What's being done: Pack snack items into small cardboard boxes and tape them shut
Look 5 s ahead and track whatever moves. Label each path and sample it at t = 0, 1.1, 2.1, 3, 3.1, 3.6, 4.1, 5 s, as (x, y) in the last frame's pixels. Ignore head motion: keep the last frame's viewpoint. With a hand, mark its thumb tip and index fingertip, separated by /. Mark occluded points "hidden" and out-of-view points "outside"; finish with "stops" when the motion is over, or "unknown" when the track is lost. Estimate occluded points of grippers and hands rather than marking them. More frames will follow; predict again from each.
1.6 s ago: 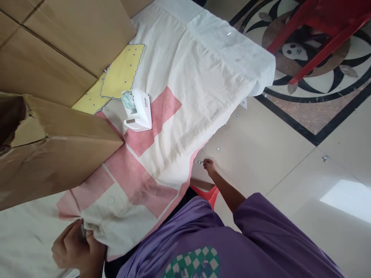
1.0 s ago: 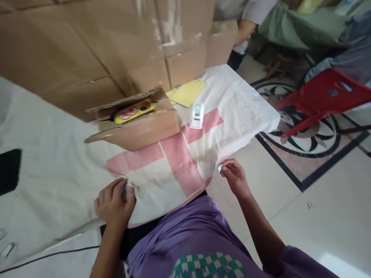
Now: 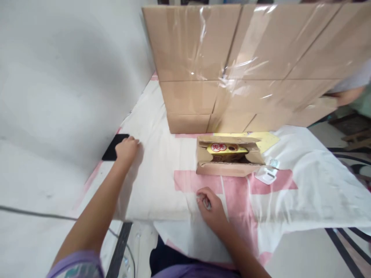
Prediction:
small cardboard box with taped, printed flaps: (229, 157) (228, 154) (218, 147) stops
small white label sticker: (207, 203) (268, 187) stops
left hand: (137, 143)/(137, 148) (210, 168)/(218, 150) (266, 175)/(261, 174) (284, 173)/(277, 175) (284, 174)/(277, 177) (281, 179)/(272, 184) (286, 176)/(268, 183) (286, 177)/(269, 184)
right hand: (199, 199)/(197, 197) (274, 161)/(283, 164) (285, 164)/(274, 160) stops

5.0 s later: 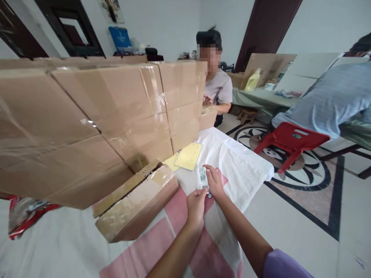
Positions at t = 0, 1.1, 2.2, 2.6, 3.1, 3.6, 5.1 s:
small cardboard box with taped, printed flaps: (137, 203) (137, 203) (137, 203) (137, 203) (145, 197) (146, 192) (154, 196)
strip of clear tape: hidden hidden (205, 177) (189, 200) (147, 198) (137, 182) hidden
left hand: (210, 184)/(205, 196) (208, 188)/(205, 193) (194, 187)/(200, 194) (179, 195)/(191, 204) (124, 192)/(127, 180) (126, 198)/(133, 192) (142, 202)/(147, 190)
right hand: (207, 168)/(201, 166) (204, 168)/(201, 167) (213, 168)/(208, 164) (196, 201)/(194, 204) (147, 202)/(153, 204) (142, 187)/(143, 188) (144, 185)/(147, 188)

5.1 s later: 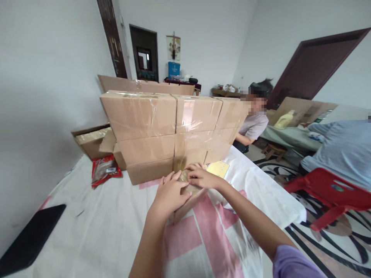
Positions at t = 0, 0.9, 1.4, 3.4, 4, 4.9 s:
small cardboard box with taped, printed flaps: (188, 195) (189, 194) (188, 195) (188, 186) (188, 186) (182, 193)
small white label sticker: hidden hidden hidden (82, 204) (210, 201) (204, 197)
left hand: (189, 192)/(191, 186) (189, 192)/(191, 189) (187, 192)/(192, 187) (80, 207)/(82, 211) (200, 207)/(196, 194) (166, 223)/(172, 185)

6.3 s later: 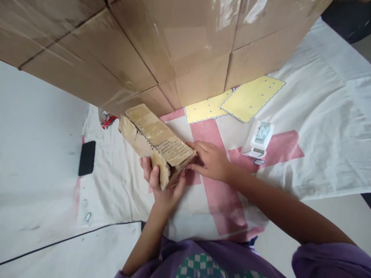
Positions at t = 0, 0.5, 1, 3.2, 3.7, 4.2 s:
small cardboard box with taped, printed flaps: (158, 144) (160, 145) (265, 89) (357, 36) stops
small cardboard box with notched side flaps: hidden hidden hidden (68, 68) (22, 94) outside
red snack packet: (107, 118) (107, 118) hidden (103, 106) (95, 112) (46, 154)
right hand: (185, 168)/(184, 145) (184, 170)/(182, 141) (283, 167)/(291, 144) (104, 121)/(105, 103) (101, 127)/(82, 109) (78, 187)/(1, 190)

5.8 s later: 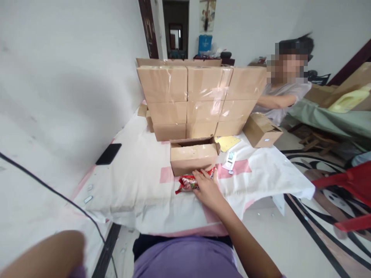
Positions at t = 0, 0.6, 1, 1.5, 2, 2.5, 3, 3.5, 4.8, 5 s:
red snack packet: (194, 181) (195, 181) (197, 181) (196, 182) (197, 184) (201, 187) (232, 136) (197, 149) (190, 153) (197, 152)
right hand: (197, 188)/(192, 173) (197, 188)/(192, 174) (198, 188)/(194, 173) (197, 187)/(194, 172) (196, 191)/(194, 178) (206, 192)/(205, 181) (217, 143)/(230, 129) (197, 152)/(193, 145) (190, 154)/(185, 153) (208, 144)/(205, 138)

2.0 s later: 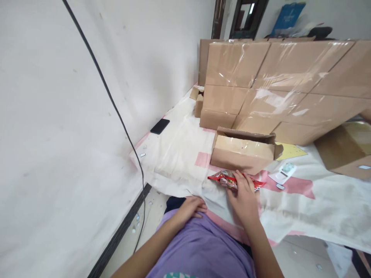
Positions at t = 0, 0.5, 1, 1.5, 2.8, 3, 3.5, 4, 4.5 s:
red snack packet: (233, 181) (240, 187) (321, 140) (247, 146) (234, 147) (245, 149) (245, 149) hidden hidden
left hand: (203, 200)/(206, 207) (226, 226)/(220, 234) (223, 149)/(221, 147) (212, 157)/(221, 158) (217, 155)/(228, 145) (228, 146)/(232, 140) (222, 136)/(228, 132) (221, 140)/(218, 125) (225, 142)/(225, 139)
right hand: (231, 188)/(232, 174) (246, 194)/(248, 182) (295, 142)/(324, 130) (249, 148)/(246, 139) (236, 149)/(229, 146) (267, 143)/(263, 136) (277, 153)/(260, 151) (271, 141)/(274, 133) (266, 147)/(263, 149)

